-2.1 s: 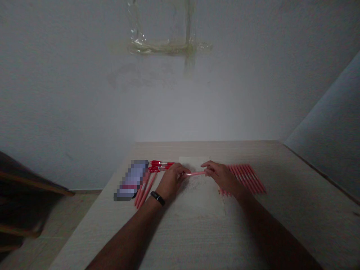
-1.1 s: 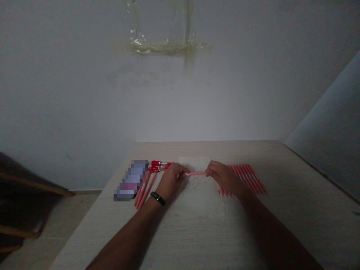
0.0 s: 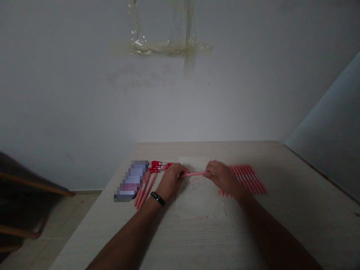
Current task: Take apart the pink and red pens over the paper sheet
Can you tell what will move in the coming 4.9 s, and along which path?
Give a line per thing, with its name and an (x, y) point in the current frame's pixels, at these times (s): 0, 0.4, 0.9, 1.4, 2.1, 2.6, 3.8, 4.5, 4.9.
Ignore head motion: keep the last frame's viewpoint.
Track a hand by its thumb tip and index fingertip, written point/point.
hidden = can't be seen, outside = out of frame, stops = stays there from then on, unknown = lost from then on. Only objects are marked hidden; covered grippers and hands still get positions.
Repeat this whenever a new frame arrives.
pink pen: (196, 174) (199, 173) (184, 171) (185, 172) (184, 172) (197, 168) (204, 176) (212, 168) (200, 170)
left hand: (186, 174)/(188, 175) (191, 179)/(193, 178) (195, 176)/(192, 175) (195, 177)/(192, 175) (196, 178)/(192, 175) (190, 171)/(187, 172) (193, 199)/(197, 180) (193, 198)/(197, 180) (198, 181)/(199, 173)
right hand: (203, 174)/(207, 177) (204, 170)/(207, 172) (201, 179)/(198, 178) (201, 177)/(199, 176) (200, 179)/(200, 177) (210, 165)/(210, 165) (205, 174)/(205, 177) (211, 164)/(214, 169) (203, 171)/(206, 170)

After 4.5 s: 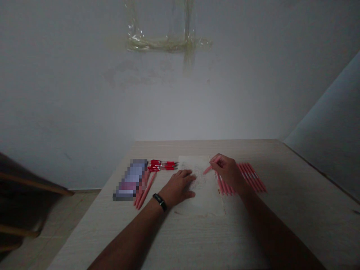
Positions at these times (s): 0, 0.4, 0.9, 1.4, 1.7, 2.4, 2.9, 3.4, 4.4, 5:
pink pen: (211, 167) (199, 169) (187, 168) (189, 169) (188, 168) (188, 169) (188, 170) (190, 171) (246, 153) (260, 177)
left hand: (193, 197)/(197, 179) (198, 180)/(199, 171) (189, 168)/(191, 167) (191, 170)/(192, 169) (187, 167)/(190, 166) (191, 170)/(192, 168) (191, 170)/(192, 169) (194, 174)/(192, 170) (192, 183)/(195, 176) (192, 183)/(195, 179)
right hand: (211, 162)/(214, 167) (203, 169)/(205, 168) (202, 172)/(199, 170) (204, 172)/(199, 173) (204, 174)/(199, 171) (203, 175)/(201, 173) (203, 175)/(202, 173) (197, 182)/(198, 178) (250, 161)/(250, 161) (265, 179)/(266, 182)

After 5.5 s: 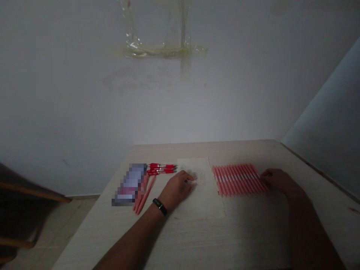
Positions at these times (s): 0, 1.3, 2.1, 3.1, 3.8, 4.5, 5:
pink pen: (146, 195) hidden (155, 185) (190, 177) (191, 180) stops
left hand: (191, 186)/(194, 182) (167, 179)/(164, 170) (166, 179)/(171, 175) (185, 179)/(185, 178) (191, 181)/(191, 182) (190, 180)/(190, 180) (190, 180)/(189, 179)
right hand: (262, 178)/(263, 180) (206, 167)/(207, 170) (203, 177)/(204, 180) (201, 174)/(202, 179) (198, 177)/(200, 186) (199, 176)/(200, 182) (198, 179)/(199, 180)

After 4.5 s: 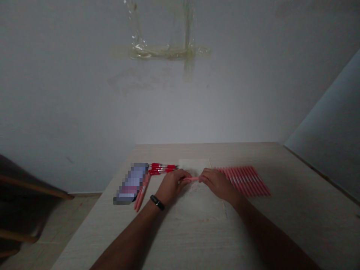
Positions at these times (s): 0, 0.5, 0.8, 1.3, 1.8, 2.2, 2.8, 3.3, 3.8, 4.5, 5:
pink pen: (192, 179) (194, 179) (194, 179) (195, 179) (196, 178) (196, 181) (199, 183) (208, 178) (207, 179) (203, 179) (201, 180)
white pen refill: hidden hidden hidden hidden hidden hidden (193, 181) (199, 171) (198, 173) (196, 182) (196, 183)
left hand: (192, 180)/(191, 180) (191, 180)/(191, 179) (191, 180)/(191, 179) (191, 181)/(191, 179) (192, 180)/(192, 180) (192, 181)/(193, 179) (189, 181)/(191, 180) (188, 177)/(188, 174) (190, 178)/(189, 172) (191, 185)/(195, 183) (198, 185)/(196, 186)
right hand: (200, 177)/(201, 183) (199, 180)/(200, 181) (200, 181)/(199, 173) (200, 183)/(199, 175) (203, 180)/(201, 179) (199, 184)/(198, 183) (203, 187)/(194, 183) (210, 180)/(202, 175) (209, 181)/(201, 176) (204, 181)/(201, 181) (202, 182)/(198, 181)

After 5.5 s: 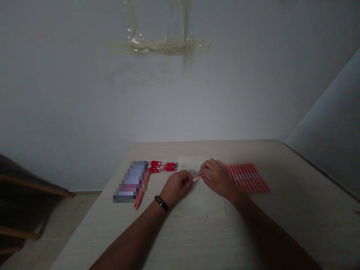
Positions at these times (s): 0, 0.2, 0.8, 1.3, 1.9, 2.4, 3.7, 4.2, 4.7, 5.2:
pink pen: (202, 175) (208, 169) (213, 165) (208, 174) (210, 175) (211, 176) (211, 176) (209, 174) (209, 175) (208, 179)
white pen refill: (195, 179) (197, 175) (196, 174) (195, 175) (197, 175) (197, 175) (197, 176) (198, 180) (202, 181) (199, 187)
right hand: (204, 176)/(200, 177) (208, 171)/(205, 171) (212, 166)/(210, 167) (206, 175)/(205, 175) (204, 174)/(203, 172) (211, 169)/(212, 170) (210, 179)/(210, 180) (205, 176)/(206, 176) (207, 181)/(207, 180) (209, 186)/(206, 184)

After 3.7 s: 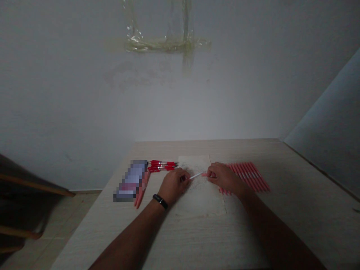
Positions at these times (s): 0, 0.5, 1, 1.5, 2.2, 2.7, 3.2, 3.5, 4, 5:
pink pen: (211, 175) (209, 173) (209, 175) (208, 178) (196, 177) (194, 177) (196, 175) (194, 177) (195, 176) (192, 174)
white pen refill: (197, 175) (198, 179) (202, 180) (199, 186) stops
left hand: (189, 180)/(189, 181) (192, 183)/(192, 184) (189, 177)/(189, 177) (191, 179)/(188, 178) (194, 179)/(195, 176) (192, 173)/(192, 170) (193, 178)/(194, 177) (190, 178)/(194, 177) (192, 177)/(195, 172) (191, 177)/(192, 177)
right hand: (210, 178)/(210, 179) (205, 175)/(206, 175) (207, 180)/(207, 179) (209, 185)/(206, 184) (198, 177)/(200, 176) (193, 180)/(196, 179) (200, 176)/(200, 175) (200, 179)/(200, 178) (198, 178)/(198, 178) (201, 176)/(203, 177)

